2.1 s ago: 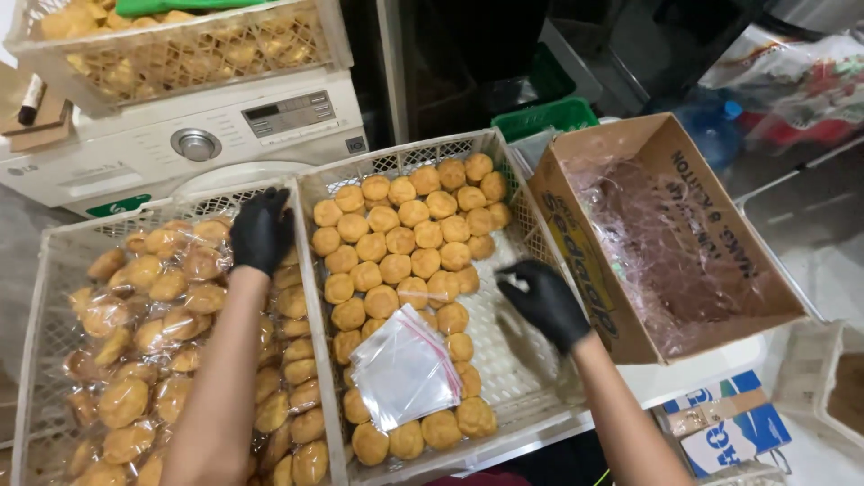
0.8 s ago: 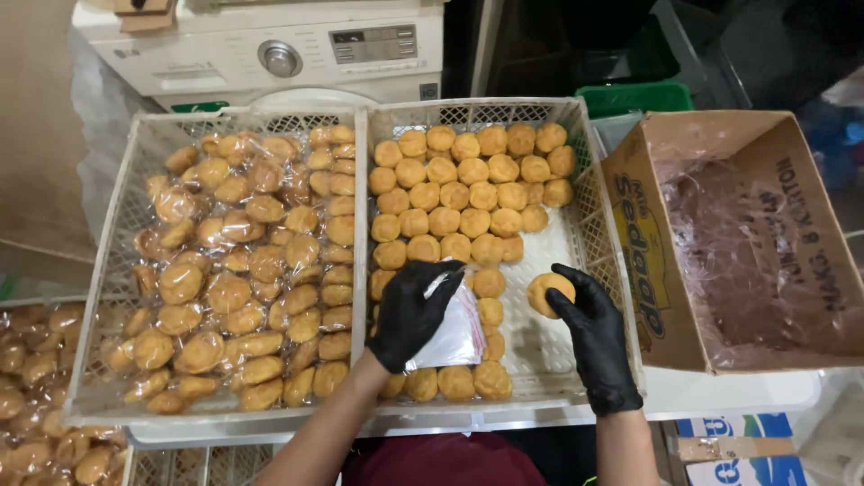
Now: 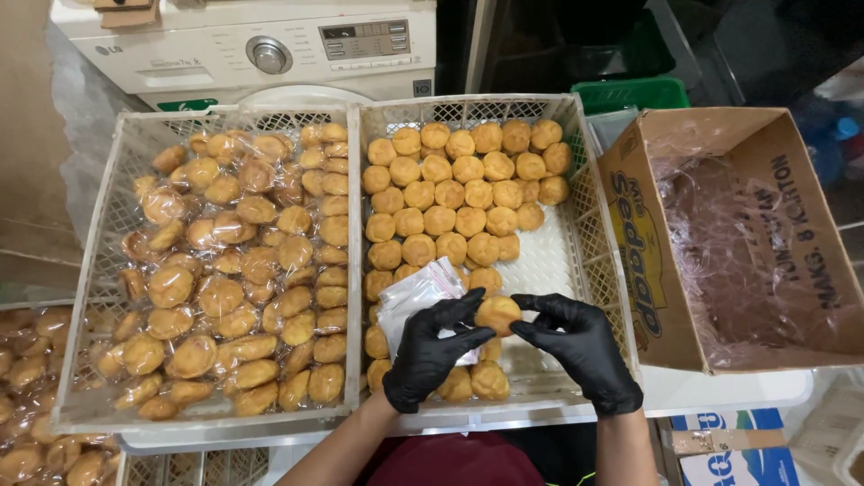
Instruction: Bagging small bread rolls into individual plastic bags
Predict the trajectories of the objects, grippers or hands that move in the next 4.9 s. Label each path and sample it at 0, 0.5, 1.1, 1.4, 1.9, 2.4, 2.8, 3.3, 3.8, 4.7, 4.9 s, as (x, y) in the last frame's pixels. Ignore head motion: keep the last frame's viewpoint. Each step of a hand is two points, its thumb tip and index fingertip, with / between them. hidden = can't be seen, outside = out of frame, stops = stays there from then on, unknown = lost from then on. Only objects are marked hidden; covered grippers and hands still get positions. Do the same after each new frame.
small golden bread roll: (497, 316) (499, 343) (483, 343) (489, 364) (387, 325) (362, 361) (330, 395) (214, 240) (155, 294) stops
small clear plastic bag: (491, 319) (494, 344) (483, 351) (489, 366) (404, 330) (378, 359) (344, 393) (220, 238) (155, 294) stops
small golden bread roll: hidden hidden hidden hidden hidden hidden hidden (493, 345) (486, 343) (461, 310) (488, 284)
small clear plastic bag: hidden hidden hidden hidden hidden hidden hidden (433, 322) (433, 322) (396, 313) (410, 327)
small clear plastic bag: hidden hidden hidden hidden hidden hidden hidden hidden hidden (469, 311) (485, 273)
left hand: (490, 334)/(484, 294) (504, 360)/(506, 316) (498, 344)/(500, 312) (506, 352)/(508, 309) (453, 294)/(446, 260) (435, 311)/(450, 293) (421, 344)/(428, 333) (345, 219)/(330, 188) (419, 282)/(413, 271) (384, 281)/(383, 262) (399, 295)/(394, 281)
right hand: (515, 329)/(513, 298) (517, 350)/(512, 325) (506, 331)/(504, 316) (509, 308)/(508, 311) (751, 305)/(744, 304) (475, 334)/(491, 316) (474, 339)/(462, 344) unknown

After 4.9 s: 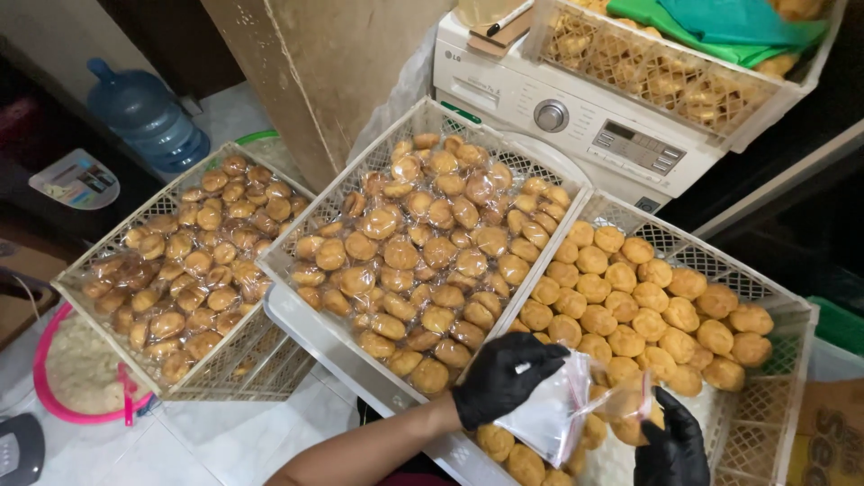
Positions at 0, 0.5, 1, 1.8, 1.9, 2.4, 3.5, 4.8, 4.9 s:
small golden bread roll: (635, 416) (566, 427) (598, 419) outside (613, 483) (624, 461) (686, 474) (628, 404) (618, 405)
small clear plastic bag: (553, 398) (547, 389) (558, 403) (551, 401) (557, 402) (546, 372) (560, 397) (586, 398) (593, 402)
small clear plastic bag: (618, 401) (562, 420) (607, 395) (598, 464) (587, 456) (594, 445) hidden hidden hidden
left hand: (560, 365)/(565, 351) (530, 356)/(553, 340) (552, 367)/(561, 355) (541, 351)/(539, 340) (552, 362)/(554, 352) (530, 332)/(536, 321) (561, 369)/(580, 358) (576, 388)/(589, 370) (578, 394)/(595, 382)
right hand: (597, 429)/(608, 407) (572, 422)/(583, 398) (605, 424)/(613, 389) outside/(597, 458) (606, 485)/(596, 448) (610, 458)/(616, 428) (685, 474)/(662, 446) (634, 411)/(654, 400) (623, 409)/(640, 399)

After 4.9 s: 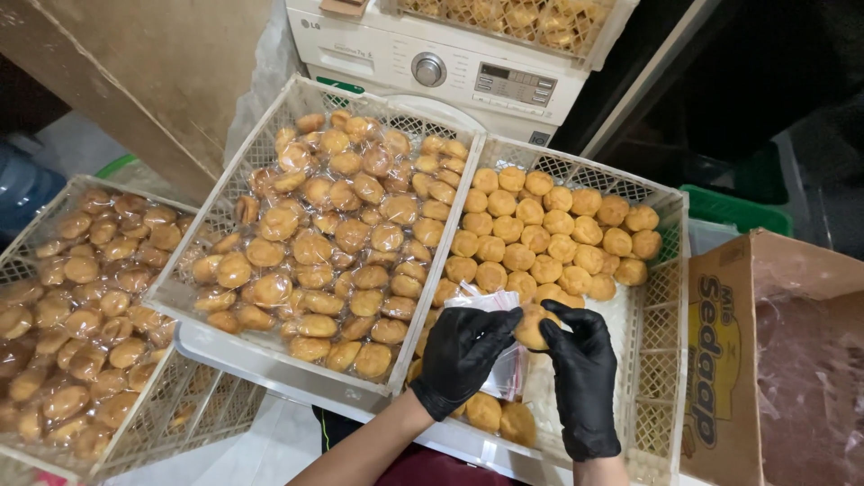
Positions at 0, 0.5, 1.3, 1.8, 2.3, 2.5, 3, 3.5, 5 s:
small golden bread roll: (536, 327) (525, 329) (514, 351) (507, 394) (527, 415) (545, 409) (531, 396) (542, 379) (410, 186)
small clear plastic bag: (520, 331) (518, 333) (510, 355) (504, 396) (533, 411) (544, 412) (529, 399) (540, 384) (410, 186)
left hand: (504, 328)/(514, 312) (514, 348)/(507, 315) (525, 375)/(522, 329) (527, 378)/(531, 357) (548, 391)/(556, 356) (556, 393)/(567, 364) (542, 377)/(555, 352) (540, 365)/(565, 350) (414, 196)/(423, 177)
right hand: (548, 328)/(561, 315) (540, 347)/(547, 317) (529, 360)/(528, 339) (543, 386)/(517, 367) (587, 349)/(588, 351) (576, 366)/(586, 362) (851, 459)/(842, 450) (651, 408)/(647, 409) (595, 378)/(594, 366)

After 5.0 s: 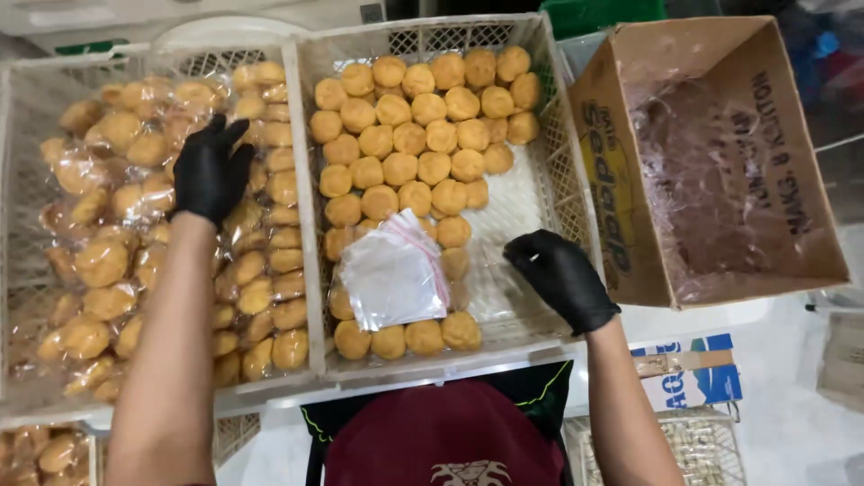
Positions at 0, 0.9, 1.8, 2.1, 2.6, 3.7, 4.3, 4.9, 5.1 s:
small golden bread roll: (238, 138) (236, 176) stops
small clear plastic bag: (238, 138) (236, 176) stops
small golden bread roll: (450, 197) (450, 197) (450, 197) (445, 196) (409, 264) (428, 235) (428, 249) (426, 261) (425, 274)
small clear plastic bag: hidden (375, 270) (375, 270) (371, 265) (366, 257) (380, 258) (404, 262) (400, 276) (400, 290)
small clear plastic bag: (506, 277) (477, 265) (439, 278) (439, 278) hidden hidden hidden hidden hidden
left hand: (249, 147)/(246, 120) (485, 282)/(465, 212) (396, 238)/(388, 230) (380, 234)/(369, 217) (395, 240)/(383, 220) (407, 257)/(397, 231) (427, 274)/(413, 236) (433, 284)/(412, 242) (440, 291)/(424, 251)
right hand: (515, 252)/(511, 240) (511, 275)/(487, 242) (431, 185)/(425, 177) (436, 214)/(446, 185) (407, 285)/(394, 241) (439, 218)/(455, 210) (428, 264)/(429, 227) (438, 275)/(424, 255) (436, 281)/(426, 265)

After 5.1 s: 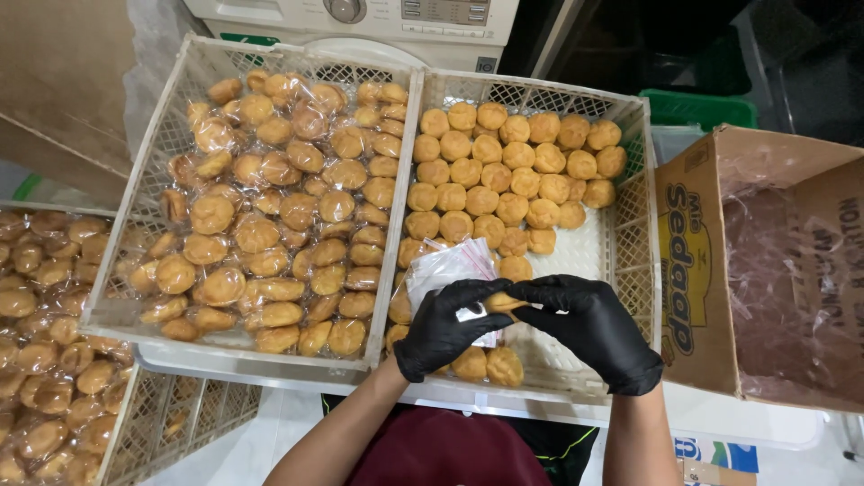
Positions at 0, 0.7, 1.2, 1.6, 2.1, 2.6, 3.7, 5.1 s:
small golden bread roll: (504, 302) (504, 314) (488, 317) (503, 308) (509, 317) (526, 348) (519, 338) hidden
small clear plastic bag: (497, 306) (501, 318) (488, 323) (503, 313) (508, 321) (524, 351) (517, 348) hidden
left hand: (512, 322)/(506, 282) (516, 339)/(510, 285) (513, 311)/(505, 279) (514, 319)/(505, 280) (516, 317)/(517, 279) (532, 334)/(543, 303) (495, 309)/(505, 305) (529, 293)/(529, 232)
right hand: (516, 311)/(511, 293) (516, 307)/(513, 300) (515, 311)/(505, 310) (530, 295)/(521, 303) (521, 291)/(527, 281) (739, 339)/(724, 323) (549, 322)/(527, 320) (540, 327)/(548, 326)

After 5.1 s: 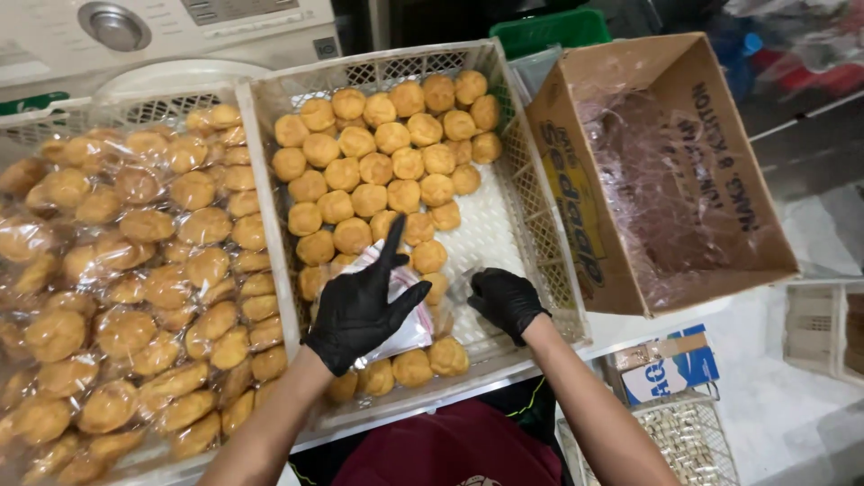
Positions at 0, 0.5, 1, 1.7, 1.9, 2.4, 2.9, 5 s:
small golden bread roll: (436, 190) (436, 190) (436, 190) (436, 190) (436, 191) (424, 248) (408, 290) (436, 360)
small clear plastic bag: hidden hidden hidden (377, 309) (379, 304) (384, 287) (403, 297) (436, 364)
small clear plastic bag: (468, 290) (456, 278) (438, 285) (478, 281) hidden hidden hidden hidden
left hand: (427, 288)/(402, 227) (431, 294)/(433, 263) (413, 284)/(413, 264) (365, 292)/(359, 279) (371, 288)/(367, 269) (375, 292)/(366, 285) (417, 318)/(382, 284) (443, 330)/(440, 283)
right hand: (469, 298)/(477, 293) (456, 298)/(457, 246) (453, 287)/(447, 264) (452, 221)/(459, 218) (431, 208)/(444, 179) (416, 258)/(431, 224) (414, 298)/(415, 266) (697, 223)/(705, 206)

